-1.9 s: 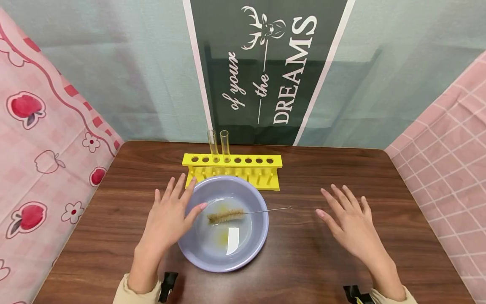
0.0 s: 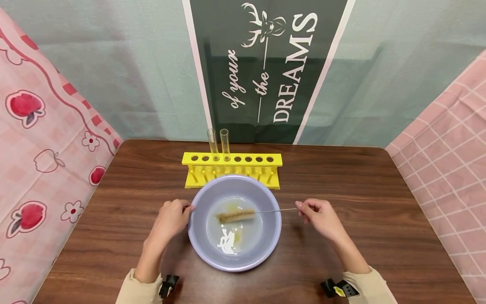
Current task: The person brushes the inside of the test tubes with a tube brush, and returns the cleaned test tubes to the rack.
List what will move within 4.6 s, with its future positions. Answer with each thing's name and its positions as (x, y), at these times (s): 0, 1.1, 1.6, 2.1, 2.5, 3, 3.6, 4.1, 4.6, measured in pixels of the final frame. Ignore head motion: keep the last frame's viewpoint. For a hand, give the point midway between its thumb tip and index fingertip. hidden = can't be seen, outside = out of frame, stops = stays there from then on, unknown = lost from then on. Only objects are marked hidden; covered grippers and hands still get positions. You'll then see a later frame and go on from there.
lavender plastic basin: (235, 223) (259, 223) stops
wire-handled tube brush: (253, 214) (274, 212) stops
clear glass test tube: (213, 147) (213, 147) (213, 147) (213, 147) (215, 147) (215, 147) (214, 146) (212, 142) (208, 136)
left hand: (196, 210) (219, 201) (207, 161) (215, 150) (217, 153) (220, 155) (220, 154) (217, 148) (213, 142)
right hand: (305, 211) (326, 209) stops

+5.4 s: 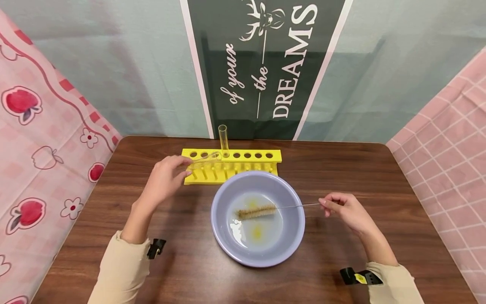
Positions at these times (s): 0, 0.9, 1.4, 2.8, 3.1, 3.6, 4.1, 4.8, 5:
wire-handled tube brush: (274, 209) (282, 196) stops
clear glass test tube: (197, 161) (196, 191) (199, 192) stops
left hand: (194, 168) (196, 195) (201, 196) (201, 194) (201, 195) (200, 194) stops
right hand: (327, 207) (339, 201) (341, 199) (339, 200) (339, 200) (340, 200) (335, 201) stops

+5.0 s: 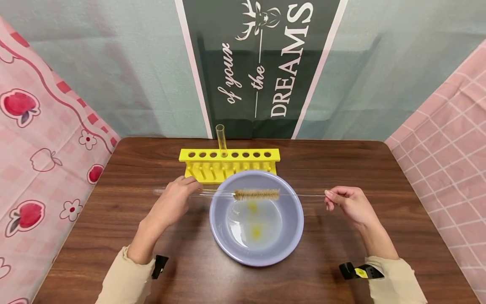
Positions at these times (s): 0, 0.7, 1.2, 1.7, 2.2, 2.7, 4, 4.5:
wire-handled tube brush: (278, 194) (266, 189) (252, 191) (233, 193) (232, 182) stops
clear glass test tube: (197, 193) (205, 189) (213, 190) (226, 192) (226, 182) stops
left hand: (196, 192) (205, 189) (213, 191) (229, 192) (227, 182) stops
right hand: (333, 197) (321, 196) (304, 196) (281, 197) (279, 188) (281, 186) (284, 188) (284, 188)

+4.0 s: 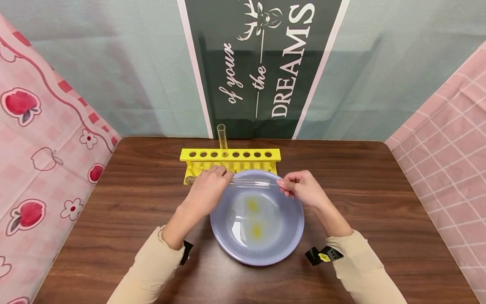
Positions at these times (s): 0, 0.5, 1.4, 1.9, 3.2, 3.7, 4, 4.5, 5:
right hand: (285, 188) (285, 188) (283, 186) (288, 187) (291, 192) (292, 192) (291, 195) (292, 196) (293, 191)

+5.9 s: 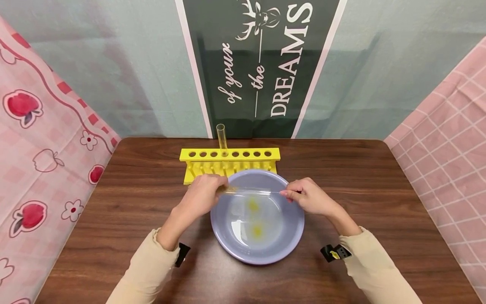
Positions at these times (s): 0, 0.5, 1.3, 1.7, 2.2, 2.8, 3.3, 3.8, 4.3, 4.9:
wire-handled tube brush: (238, 191) (242, 189) (246, 190) (247, 190) (249, 190) (256, 189) (256, 189) (264, 188) (268, 191) (268, 190)
clear glass test tube: (226, 190) (226, 189) (223, 190) (219, 190) (217, 191) (216, 190) (212, 190) (207, 191) (205, 192) (201, 193)
left hand: (228, 190) (227, 191) (222, 190) (218, 192) (216, 193) (214, 192) (209, 193) (205, 195) (203, 195) (199, 196)
right hand: (291, 200) (296, 195) (303, 196) (303, 197) (308, 197) (318, 193) (313, 195) (323, 196) (330, 196) (324, 197)

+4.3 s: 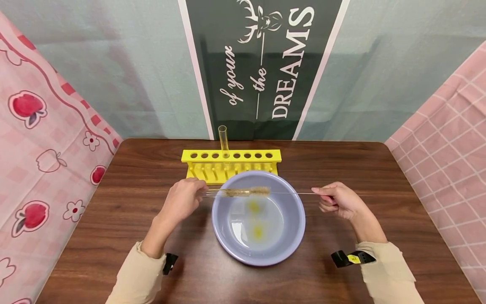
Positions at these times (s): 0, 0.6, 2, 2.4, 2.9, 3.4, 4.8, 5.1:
wire-handled tube brush: (269, 192) (269, 191) (281, 190) (279, 190) (279, 191) (271, 191) (235, 190) (237, 188)
clear glass test tube: (207, 193) (202, 194) (196, 192) (196, 193) (198, 194) (203, 193) (226, 189) (229, 188)
left hand: (205, 195) (201, 196) (191, 195) (192, 195) (195, 196) (200, 195) (227, 191) (232, 189)
right hand: (331, 197) (325, 198) (338, 199) (336, 200) (335, 201) (326, 200) (288, 197) (294, 193)

